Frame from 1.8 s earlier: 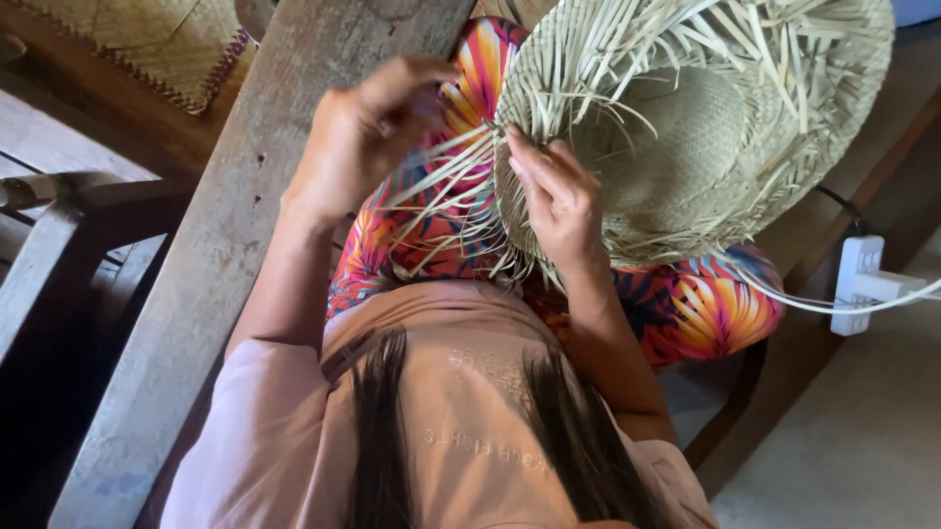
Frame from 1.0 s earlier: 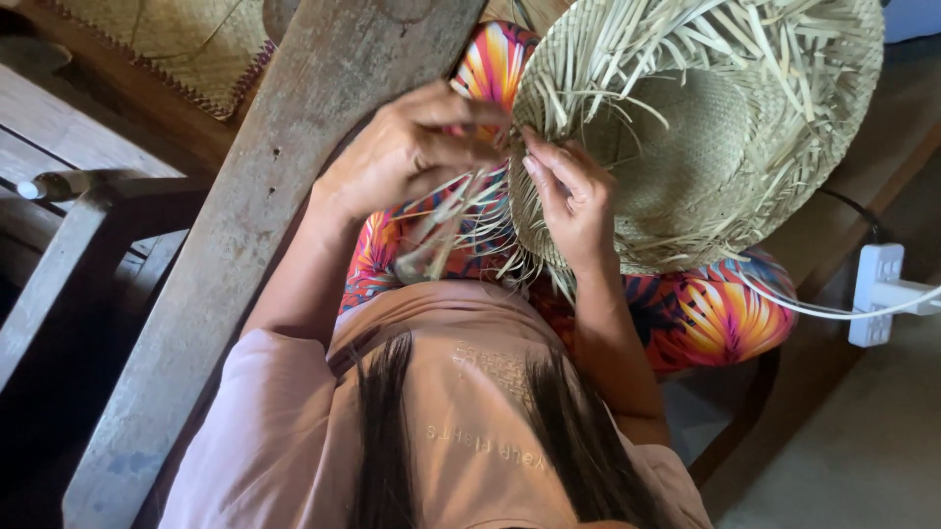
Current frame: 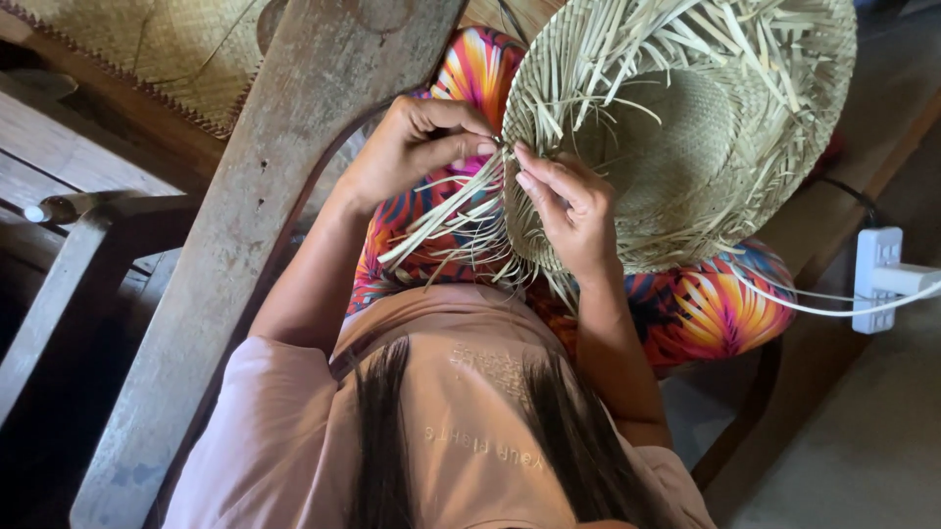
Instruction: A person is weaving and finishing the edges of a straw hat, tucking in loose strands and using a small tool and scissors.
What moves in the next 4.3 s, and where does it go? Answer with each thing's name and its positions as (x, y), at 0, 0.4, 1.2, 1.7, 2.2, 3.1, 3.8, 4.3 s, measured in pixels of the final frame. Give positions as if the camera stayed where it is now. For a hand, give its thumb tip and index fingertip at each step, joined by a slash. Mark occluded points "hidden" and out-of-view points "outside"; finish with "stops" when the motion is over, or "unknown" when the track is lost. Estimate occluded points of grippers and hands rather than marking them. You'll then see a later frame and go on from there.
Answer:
woven straw hat: (676, 125) (676, 131) (680, 140) (679, 135) (676, 129) (697, 151) (653, 180) (675, 228)
left hand: (492, 149)/(492, 153) (523, 130)/(472, 155) (498, 160)/(488, 151) (496, 147)/(468, 139) (487, 139)/(460, 139) (465, 135)/(474, 131) (459, 170)/(454, 150) (456, 188)/(459, 165)
right hand: (521, 178)/(518, 150) (522, 183)/(517, 156) (525, 205)/(518, 178) (525, 204)/(511, 171) (513, 201)/(504, 170) (553, 259)/(531, 228) (528, 230)/(514, 187) (516, 242)/(496, 198)

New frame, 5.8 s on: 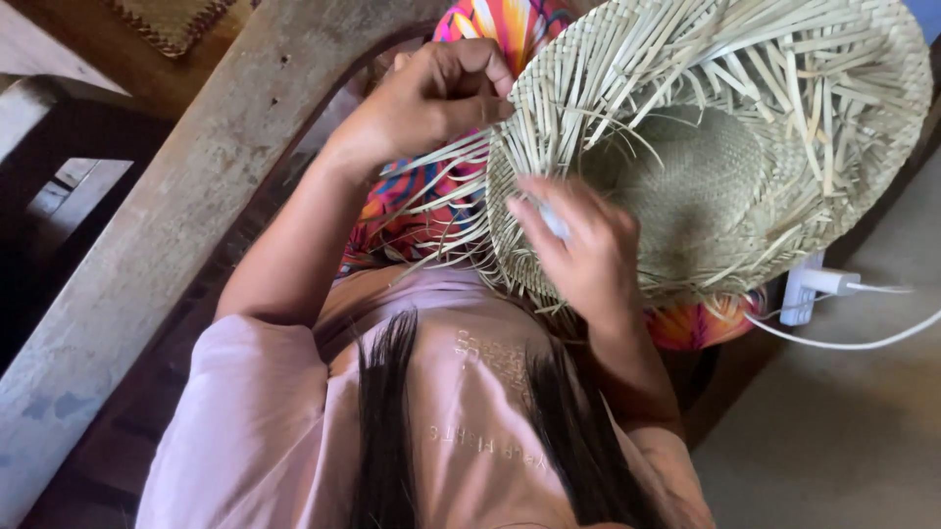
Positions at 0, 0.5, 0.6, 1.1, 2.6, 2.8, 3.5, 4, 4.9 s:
woven straw hat: (703, 154) (678, 148) (681, 148) (683, 140) (697, 138) (698, 138) (704, 144) (710, 174) (714, 151)
small metal tool with white cloth-wrapped handle: (553, 220) (547, 200) (548, 210) (574, 225) hidden hidden hidden (588, 183) (585, 191)
left hand: (512, 109)/(500, 105) (486, 112)/(477, 106) (484, 109)/(476, 103) (497, 115)/(495, 93) (507, 145)/(507, 108) (502, 131)/(509, 101) (523, 147)/(535, 129) (549, 177)/(559, 159) (529, 176)/(550, 147)
right hand: (513, 207)/(521, 189) (510, 193)/(521, 205) (514, 201)/(521, 212) (535, 227)/(538, 223) (557, 177)/(535, 139) (541, 181)/(527, 136) (566, 203)/(563, 189) (548, 176)/(553, 173) (549, 179)/(546, 180)

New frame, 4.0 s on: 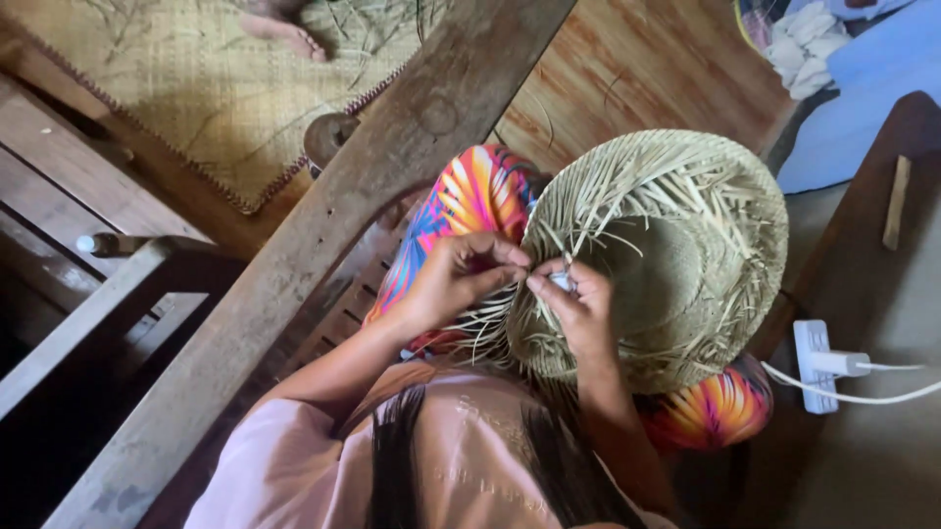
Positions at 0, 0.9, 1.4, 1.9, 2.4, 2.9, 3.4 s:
woven straw hat: (650, 262) (650, 248) (650, 250) (650, 250) (648, 251) (643, 248) (639, 243)
small metal tool with white cloth-wrapped handle: (562, 279) (559, 285) (539, 278) (533, 264) (540, 268) (545, 262) (544, 261)
left hand: (524, 275)/(530, 261) (508, 275)/(520, 253) (496, 255)/(504, 251) (493, 248)/(493, 237) (499, 231)/(496, 225) (505, 230)/(501, 215) (479, 198)/(478, 190)
right hand: (529, 277)/(533, 275) (529, 278)/(527, 280) (504, 277)/(509, 270) (501, 258)/(502, 258) (511, 266)/(512, 267) (517, 257)/(515, 258) (515, 264)/(524, 252)

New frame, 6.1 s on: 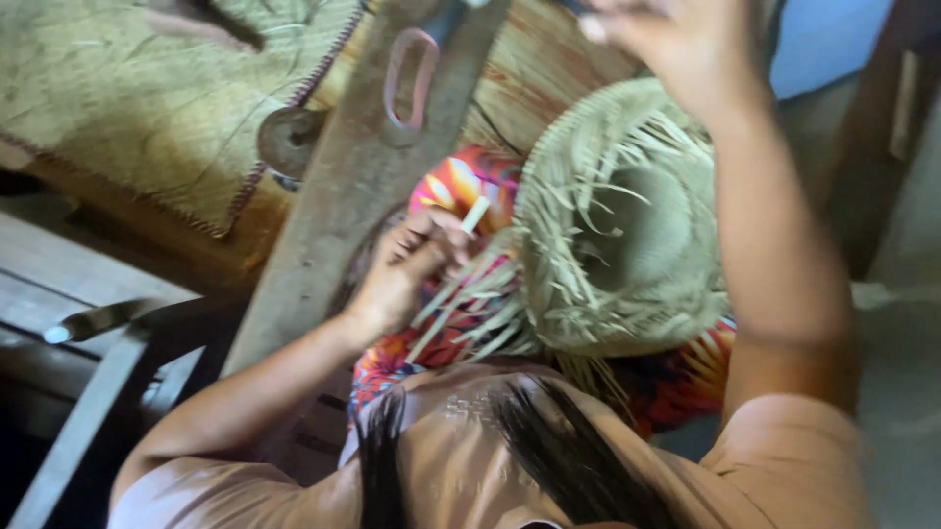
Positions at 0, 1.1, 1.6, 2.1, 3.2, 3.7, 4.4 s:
black-handled scissors: hidden (580, 302) (594, 327) (617, 344) (690, 330) (693, 340) (679, 335)
short pale straw strip: (475, 215) hidden (562, 301) (584, 319) (645, 301) (657, 308) (638, 320)
left hand: (456, 239)/(464, 241) (577, 290)/(591, 284) (617, 321)/(615, 341) (627, 324)/(627, 321) (614, 299)/(618, 305) (627, 309)/(631, 303) (612, 329)/(619, 323)
right hand: (593, 28)/outside (761, 337)/(740, 313) (578, 389)/(550, 352) (636, 397)/(580, 379) (676, 385)/(670, 309) (685, 400)/(693, 311) (688, 375)/(684, 321)

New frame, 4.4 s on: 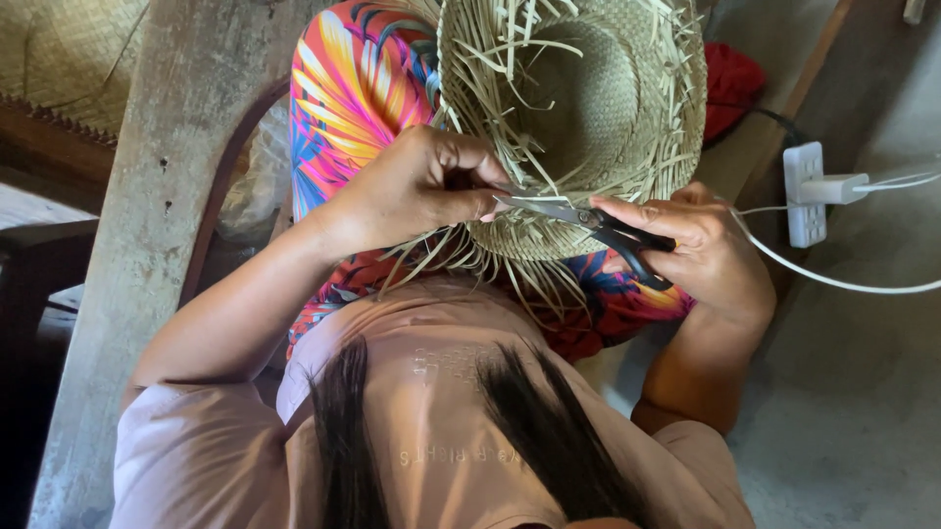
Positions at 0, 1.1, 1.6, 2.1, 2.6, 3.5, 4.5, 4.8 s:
small metal tool with white cloth-wrapped handle: hidden (546, 149) (546, 149) hidden hidden (609, 99) (552, 92) (526, 94)
black-handled scissors: (585, 217) (746, 358) (744, 339) stops
short pale straw strip: (532, 198) (471, 157) (457, 131) (382, 60) (372, 106) (372, 120) (521, 121) (505, 130)
left hand: (500, 210)/(510, 203) (470, 158)/(468, 149) (461, 129)/(452, 126) (390, 73)/(386, 79) (382, 111)/(385, 112) (371, 125)/(371, 126) (517, 150)/(502, 123) (497, 158)/(493, 150)
right hand: (604, 268)/(599, 203) (764, 390)/(786, 364) (713, 361)/(693, 364) (816, 401)/(840, 344) (615, 166)/(619, 171) outside/(588, 65) (584, 100)/(569, 38) (587, 86)/(561, 17)

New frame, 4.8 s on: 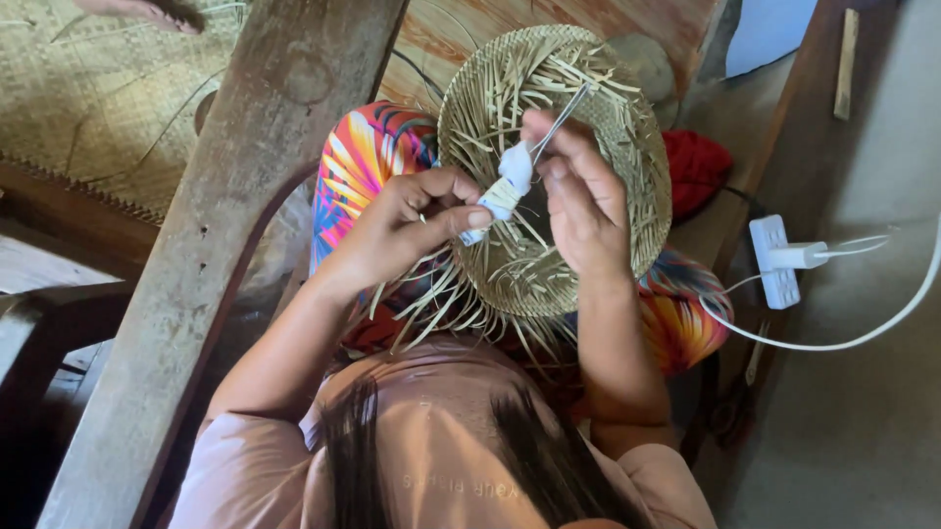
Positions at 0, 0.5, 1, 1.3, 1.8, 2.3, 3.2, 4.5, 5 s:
small metal tool with white cloth-wrapped handle: (515, 170) (512, 190) (500, 209) (503, 192) (503, 188) (503, 211) (499, 202) (547, 183) (506, 194)
short pale straw strip: (498, 198) (496, 203) (470, 216) (465, 196) hidden hidden hidden hidden hidden
left hand: (491, 220)/(488, 214) (489, 223)/(496, 215) (476, 236)/(482, 221) (472, 213)/(469, 201) (482, 216)/(473, 212) (501, 236)/(495, 225) (492, 241)/(479, 232) (435, 238)/(437, 199) (410, 201)/(407, 175)
right hand: (563, 165)/(540, 115) (520, 177)/(500, 170) (515, 186)/(496, 190) (530, 196)/(513, 197) (489, 200)/(503, 203) (511, 196)/(525, 203) (514, 197)/(508, 190) (549, 182)/(538, 155) (510, 213)/(497, 152)

